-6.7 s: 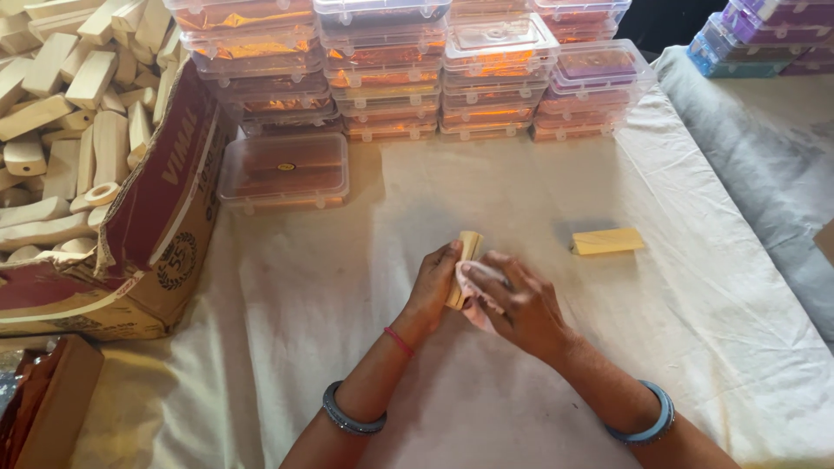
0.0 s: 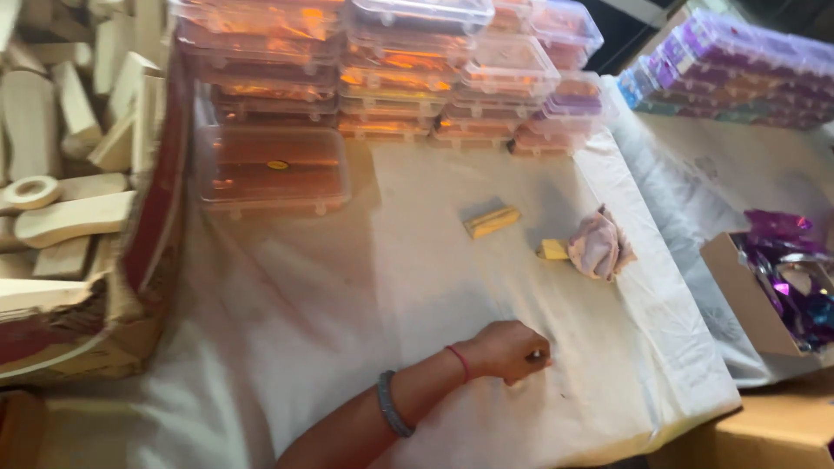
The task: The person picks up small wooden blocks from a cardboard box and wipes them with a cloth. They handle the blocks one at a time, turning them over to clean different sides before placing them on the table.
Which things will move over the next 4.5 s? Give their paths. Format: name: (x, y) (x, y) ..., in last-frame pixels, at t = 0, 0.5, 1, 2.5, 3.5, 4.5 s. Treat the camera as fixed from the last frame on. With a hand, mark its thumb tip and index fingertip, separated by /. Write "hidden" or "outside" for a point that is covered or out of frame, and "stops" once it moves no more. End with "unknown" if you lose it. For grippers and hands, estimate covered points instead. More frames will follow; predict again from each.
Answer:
small wooden block: (556, 249) (556, 249) (556, 249) (523, 274) (525, 267) (517, 256)
pale pink cloth: (599, 245) (599, 245) (599, 245) (556, 254) stops
left hand: (548, 364)/(535, 372) (537, 364)/(534, 367) (538, 349)/(535, 353) (515, 293)/(510, 271) (522, 287)/(512, 268) (517, 276)/(509, 250)

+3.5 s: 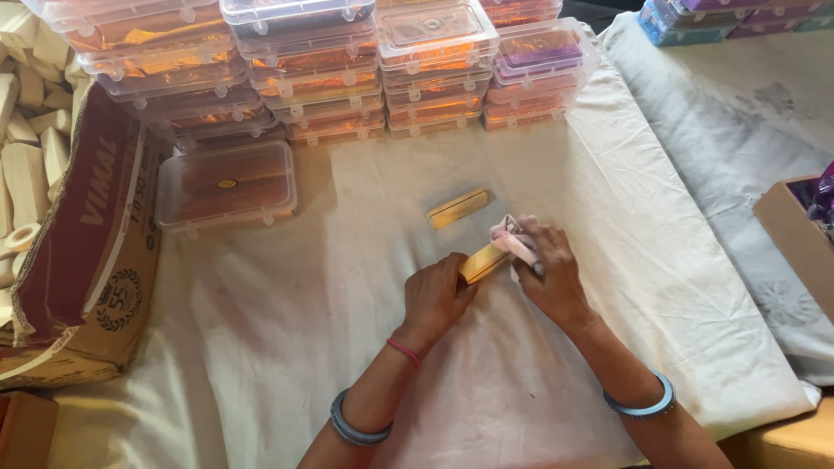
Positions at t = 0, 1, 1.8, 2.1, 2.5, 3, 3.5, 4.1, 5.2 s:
small wooden block: (483, 262) (473, 251) (471, 257) (472, 243) (469, 244) (466, 246) (462, 248) (478, 244) (464, 247)
pale pink cloth: (513, 241) (512, 243) (511, 239) (507, 235) (492, 251) (494, 246) (504, 256) (457, 266) (502, 261)
left hand: (477, 284)/(466, 264) (469, 273)/(461, 245) (480, 279)/(468, 253) (470, 270)/(460, 243) (462, 277)/(466, 246) (467, 273)/(465, 248) (448, 249)/(443, 228) (460, 274)/(453, 252) (466, 260)/(454, 242)
right hand: (518, 257)/(517, 220) (507, 265)/(492, 243) (491, 264)/(481, 246) (502, 261)/(490, 241) (469, 280)/(460, 262) (480, 273)/(471, 253) (502, 270)/(495, 233) (474, 292)/(451, 260) (505, 263)/(499, 229)

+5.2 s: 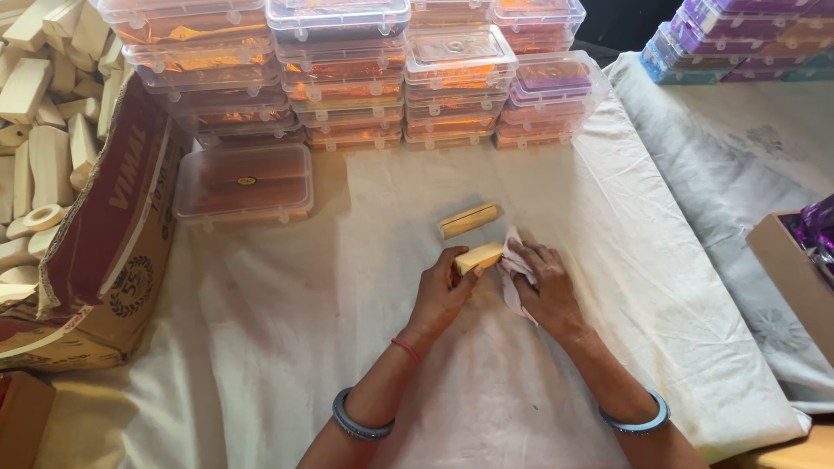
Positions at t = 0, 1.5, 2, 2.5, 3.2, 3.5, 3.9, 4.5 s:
small wooden block: (478, 257) (481, 258) (467, 273) (457, 257) (461, 280) (454, 260) (443, 257) (447, 260)
pale pink cloth: (516, 271) (511, 255) (497, 255) (460, 295) (481, 262) (459, 305) (456, 292) (463, 287)
left hand: (481, 269)/(469, 251) (479, 270)/(473, 249) (447, 245)/(480, 261) (426, 239)/(465, 243) (447, 247)/(474, 250) (438, 244)/(460, 235) (433, 246)/(450, 250) (438, 248)/(464, 251)
right hand: (519, 274)/(513, 241) (517, 278)/(505, 245) (508, 280)/(497, 246) (482, 317)/(455, 304) (485, 299)/(468, 271) (478, 326)/(453, 320) (468, 321)/(448, 311) (478, 315)/(454, 295)

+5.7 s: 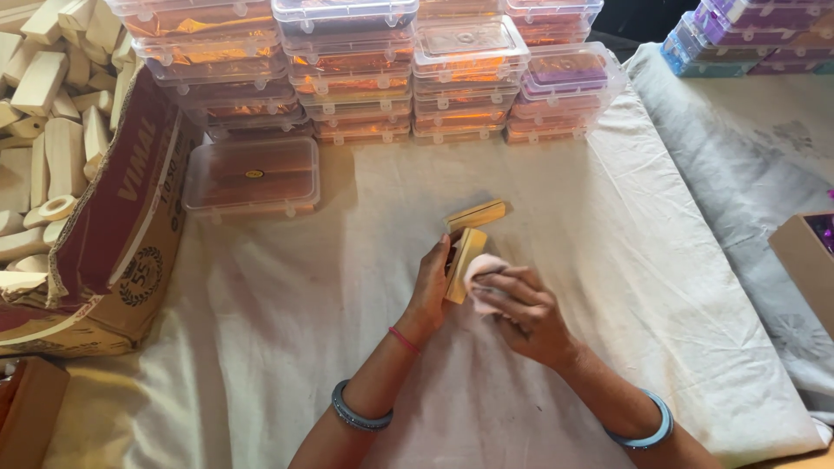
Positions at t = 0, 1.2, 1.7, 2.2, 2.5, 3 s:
small wooden block: (464, 266) (455, 260) (454, 261) (475, 292) (470, 286) (455, 278)
pale pink cloth: (485, 279) (468, 300) (488, 287) (506, 277) (498, 302) (482, 324)
left hand: (442, 235)/(468, 231) (444, 237)/(457, 231) (445, 238)/(465, 246) (480, 258)/(496, 262) (468, 252)/(482, 251) (474, 255)/(460, 239)
right hand: (498, 307)/(472, 291) (470, 325)/(454, 303) (494, 310)/(477, 296) (506, 290)/(494, 252) (491, 295)/(493, 253) (478, 325)/(470, 296)

